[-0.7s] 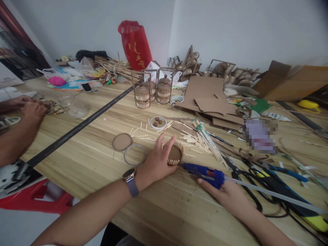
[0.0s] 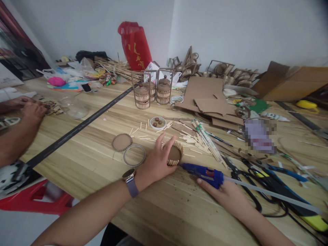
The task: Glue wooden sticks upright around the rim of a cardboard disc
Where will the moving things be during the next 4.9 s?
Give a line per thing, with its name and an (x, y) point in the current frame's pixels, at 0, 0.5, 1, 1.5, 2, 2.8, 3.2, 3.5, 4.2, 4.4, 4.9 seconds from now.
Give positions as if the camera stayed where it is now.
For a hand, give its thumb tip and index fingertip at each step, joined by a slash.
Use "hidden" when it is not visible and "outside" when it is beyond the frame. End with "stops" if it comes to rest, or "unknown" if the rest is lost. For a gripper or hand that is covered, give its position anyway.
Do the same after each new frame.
blue hot glue gun: (206, 174) (206, 174) (206, 174) (211, 170) (209, 185) (207, 188) stops
short wooden stick: hidden hidden hidden hidden hidden hidden (191, 157) (193, 154) (180, 165) (179, 165) hidden
right hand: (197, 179)/(194, 177) (197, 178)/(195, 176) (198, 179)/(194, 176) (201, 173)/(197, 170) (211, 180)/(226, 196) (195, 156)/(191, 153) (195, 162)/(189, 158) (197, 158)/(193, 159) (183, 161)/(181, 166) (181, 163)/(179, 167) (180, 161)/(180, 164)

